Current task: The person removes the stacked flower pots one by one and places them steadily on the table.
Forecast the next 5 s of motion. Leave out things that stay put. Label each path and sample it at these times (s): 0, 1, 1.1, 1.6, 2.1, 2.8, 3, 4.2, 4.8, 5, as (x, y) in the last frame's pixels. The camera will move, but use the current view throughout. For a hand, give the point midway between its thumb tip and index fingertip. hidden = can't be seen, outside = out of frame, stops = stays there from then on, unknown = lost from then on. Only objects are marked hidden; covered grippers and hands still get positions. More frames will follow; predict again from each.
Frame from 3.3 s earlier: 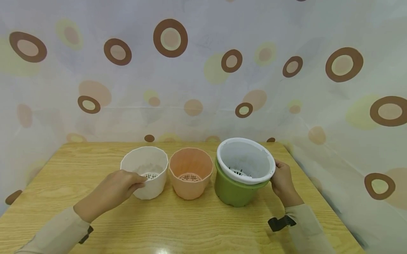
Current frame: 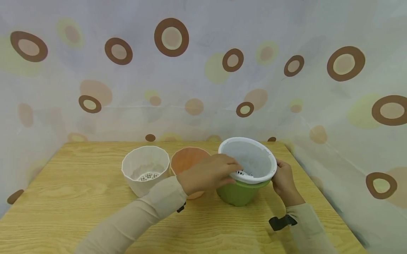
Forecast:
large white round flower pot: (247, 163) (247, 163) (247, 163) (247, 163) (247, 163) (247, 163) (247, 163) (250, 154) (250, 149) (249, 146)
left hand: (242, 176) (242, 181) (242, 181) (242, 181) (243, 181) (245, 179) (245, 178) (246, 169) (245, 163) (243, 159)

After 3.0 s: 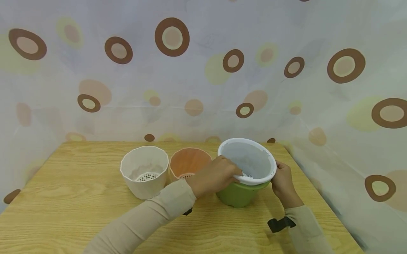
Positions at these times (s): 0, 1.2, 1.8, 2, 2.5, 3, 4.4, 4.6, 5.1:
large white round flower pot: (247, 164) (250, 155) (250, 150) (249, 147) (246, 141) (241, 133) (185, 124) (178, 123) (160, 124)
left hand: (244, 179) (245, 170) (245, 164) (243, 160) (240, 156) (232, 148) (177, 145) (170, 145) (152, 146)

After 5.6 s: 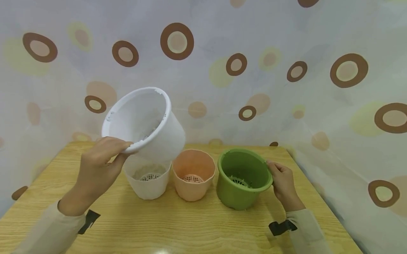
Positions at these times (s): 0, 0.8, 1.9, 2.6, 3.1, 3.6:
large white round flower pot: (146, 126) (99, 129) (72, 146) (80, 166) (85, 175) (87, 178)
left hand: (141, 148) (98, 154) (76, 166) (85, 181) (91, 189) (94, 191)

